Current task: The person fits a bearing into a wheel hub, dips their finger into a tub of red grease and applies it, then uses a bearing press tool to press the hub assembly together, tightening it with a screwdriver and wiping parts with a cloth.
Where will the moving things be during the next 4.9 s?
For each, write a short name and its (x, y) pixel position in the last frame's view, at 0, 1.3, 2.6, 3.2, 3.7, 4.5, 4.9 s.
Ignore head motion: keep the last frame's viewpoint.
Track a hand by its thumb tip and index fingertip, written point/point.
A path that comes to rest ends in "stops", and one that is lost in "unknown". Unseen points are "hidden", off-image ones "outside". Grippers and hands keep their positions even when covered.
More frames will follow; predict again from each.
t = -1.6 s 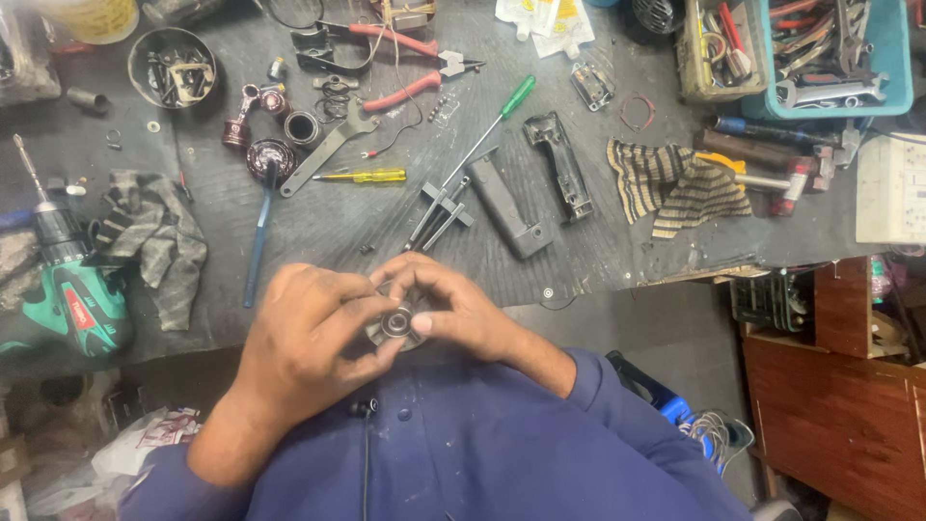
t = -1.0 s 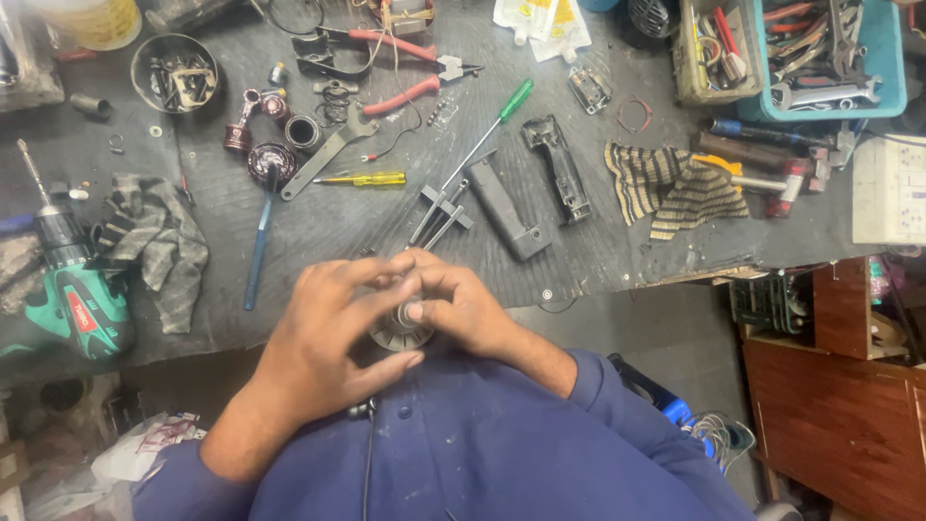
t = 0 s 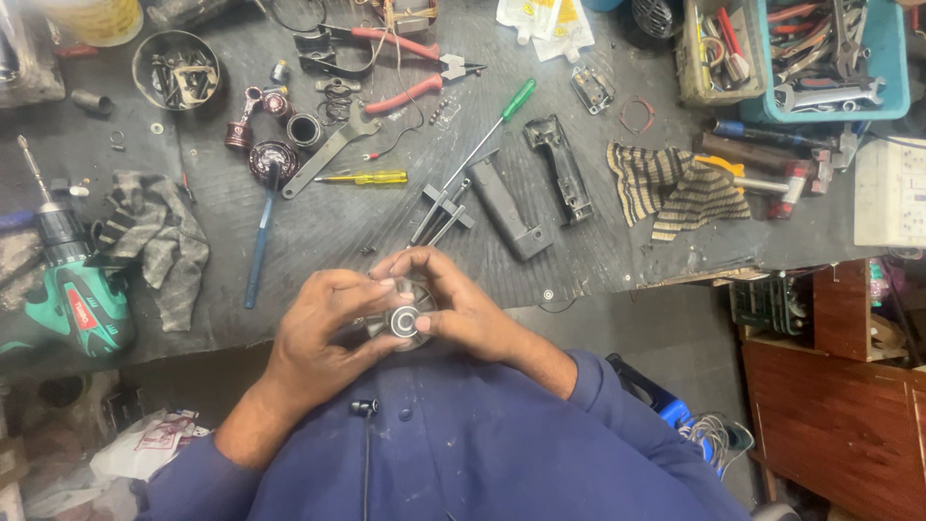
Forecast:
small steel ball bearing: (405, 321) (327, 242) (423, 273) (31, 355) outside outside outside
copper motor armature with fan: (401, 318) (425, 297) (475, 252) stops
small yellow screwdriver: (368, 178) (368, 178) (369, 161) outside hidden hidden hidden
left hand: (403, 340)/(383, 286) (333, 263)/(323, 226) (374, 170)/(370, 147) outside outside outside outside
right hand: (419, 326)/(394, 272) (427, 343)/(426, 281) (428, 298)/(427, 258) (56, 370)/(16, 331) outside outside outside

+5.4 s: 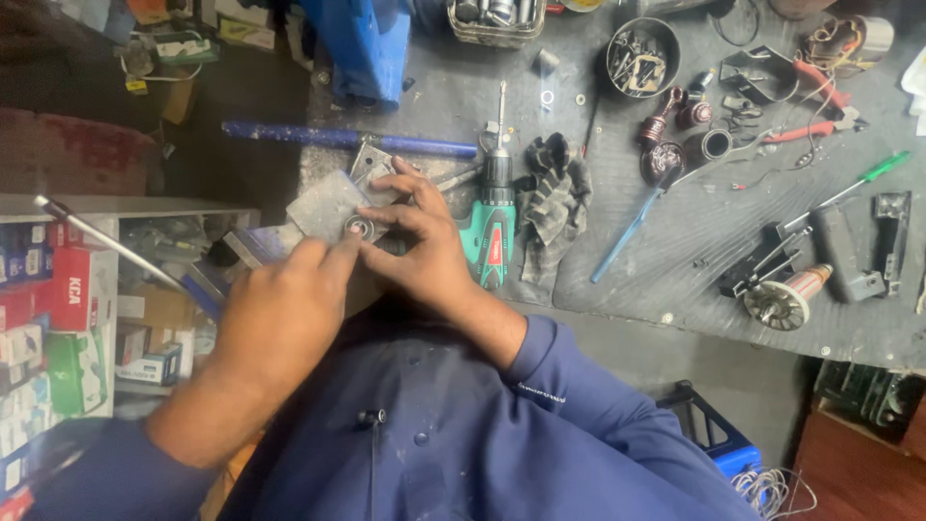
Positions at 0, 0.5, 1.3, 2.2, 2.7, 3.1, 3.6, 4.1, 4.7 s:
small steel ball bearing: (359, 229) (361, 229) (368, 228) (369, 231) (412, 242) (504, 270) (607, 301) (698, 329) (748, 353)
small yellow screwdriver: hidden hidden hidden (357, 265) (382, 265) (437, 268) (510, 311) (654, 264) (685, 240)
left hand: (330, 270)/(347, 233) (338, 270)/(352, 237) (358, 287)/(363, 235) (373, 276)/(340, 240) (421, 260)/(394, 236) (468, 281)/(469, 277) (535, 330)/(537, 330) (659, 272)/(646, 250) (674, 225)/(676, 202)
right hand: (363, 246)/(362, 216) (361, 249)/(361, 215) (374, 249)/(365, 211) (380, 252)/(370, 211) (399, 249)/(410, 216) (481, 284)/(490, 270) (535, 347)/(553, 334) (679, 344)/(712, 319) (744, 376)/(761, 337)

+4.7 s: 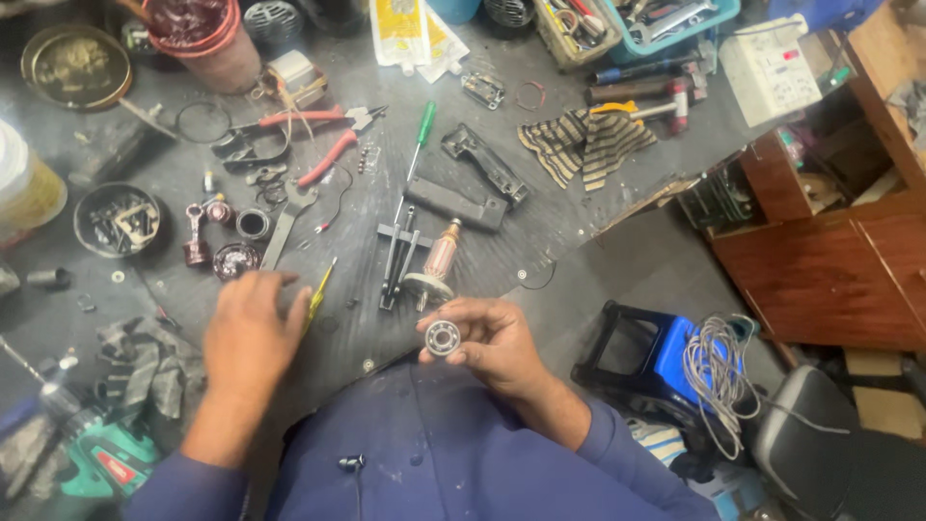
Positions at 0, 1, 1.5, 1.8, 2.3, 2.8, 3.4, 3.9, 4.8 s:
small steel ball bearing: (443, 337) (415, 377) (466, 389) (515, 391) (592, 393) (622, 418) (625, 423) (638, 411) (648, 429)
right hand: (453, 359)/(444, 315) (415, 402)/(426, 363) (465, 411)/(480, 375) (518, 420)/(521, 374) (592, 419)/(593, 377) (617, 446)/(638, 421) (636, 455)/(636, 412) (633, 436)/(648, 416) (632, 425)/(668, 453)

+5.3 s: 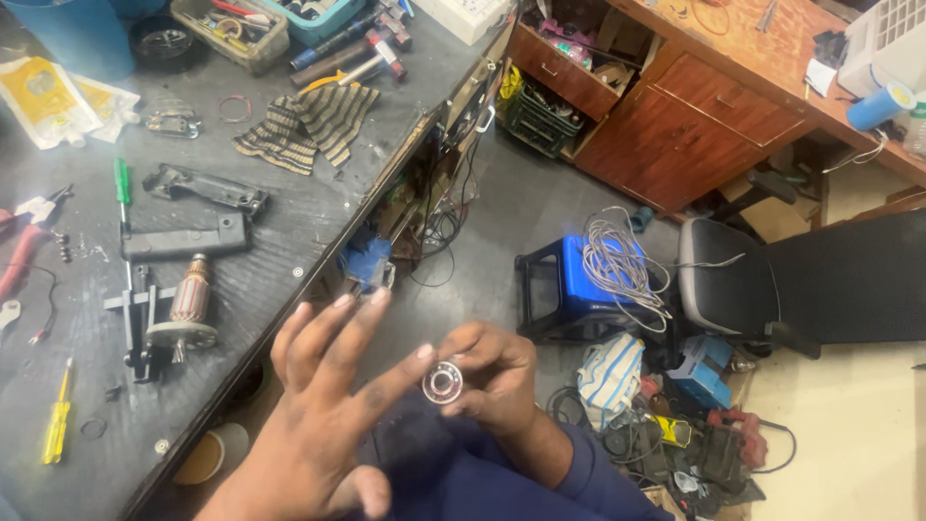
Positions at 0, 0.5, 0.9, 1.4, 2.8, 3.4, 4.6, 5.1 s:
small steel ball bearing: (443, 382) (436, 381) (416, 384) (398, 364) (352, 379) (271, 445) (182, 519) (202, 520)
left hand: (389, 505)/(423, 349) (264, 458)/(414, 362) (378, 426)/(415, 353) (383, 384)/(391, 355) outside outside outside/(156, 491) outside/(165, 503)
right hand: (451, 411)/(460, 367) (457, 404)/(443, 365) (444, 397)/(421, 359) (420, 370)/(398, 341) (350, 403)/(354, 362) (264, 479)/(273, 422) outside/(206, 480) outside/(215, 487)

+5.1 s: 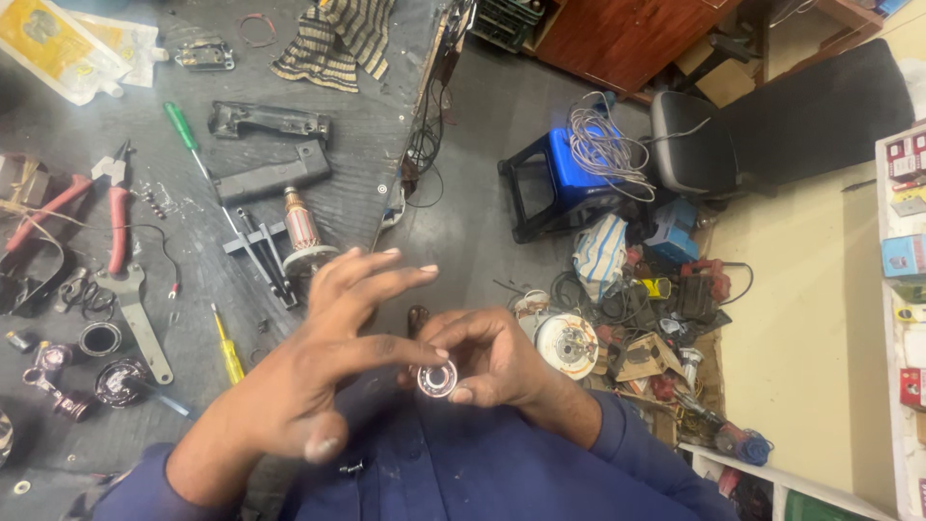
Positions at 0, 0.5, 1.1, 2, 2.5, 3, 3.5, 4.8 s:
small steel ball bearing: (437, 376) (456, 350) (491, 284) (520, 225) (465, 228) (401, 267) (366, 395) (267, 388)
dirty grey cloth: outside outside outside outside outside outside (204, 500) (237, 484)
left hand: (340, 459)/(436, 356) (385, 493)/(438, 328) (449, 409)/(465, 279) (573, 289)/(521, 204) (521, 297)/(468, 230) (281, 401)/(193, 394) (233, 494)/(194, 496) (201, 451)/(168, 446)
right hand: (461, 396)/(431, 355) (465, 376)/(450, 326) (500, 307)/(487, 262) (520, 243)/(527, 205) (480, 239)/(462, 217) (414, 274)/(392, 258) (387, 408)/(356, 387) (252, 361)/(236, 348)

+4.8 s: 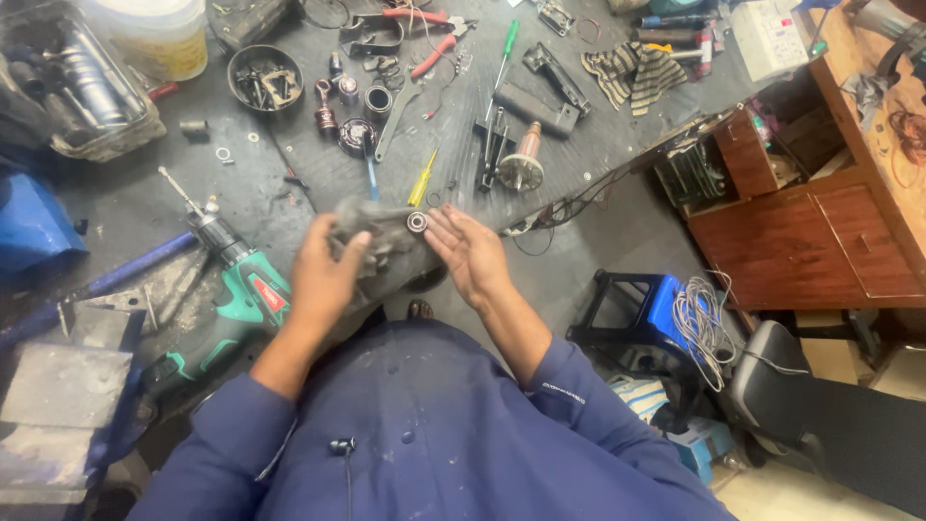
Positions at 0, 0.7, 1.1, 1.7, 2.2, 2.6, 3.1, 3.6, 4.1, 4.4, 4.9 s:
small steel ball bearing: (417, 221) (420, 218) (420, 218) (422, 218) (423, 218) (421, 218) (419, 220) (419, 220) (417, 219) (423, 223) (449, 254)
dirty grey cloth: (379, 246) (415, 238) (351, 225) (317, 194) stops
thin black bearing seal ring: (435, 199) (435, 199) (433, 200) (427, 213) (414, 222) (412, 224) (413, 228) hidden hidden hidden hidden
left hand: (384, 203)/(363, 185) (367, 178)/(393, 191) (358, 189)/(331, 182) (423, 236)/(403, 203) (406, 219)/(399, 210) (406, 221)/(396, 214) (411, 220)/(401, 218) (416, 215)/(410, 198) (418, 222)/(416, 204) (428, 232)/(420, 225) (440, 268)/(444, 251)
right hand: (445, 188)/(426, 179) (452, 334)/(410, 286) (439, 210)/(432, 190) (424, 211)/(417, 204) (409, 220)/(405, 209) (408, 219)/(405, 209) (409, 221)/(408, 215) (412, 225)/(408, 214) (417, 243)/(408, 211) (420, 238)/(412, 218) (456, 266)/(448, 255)

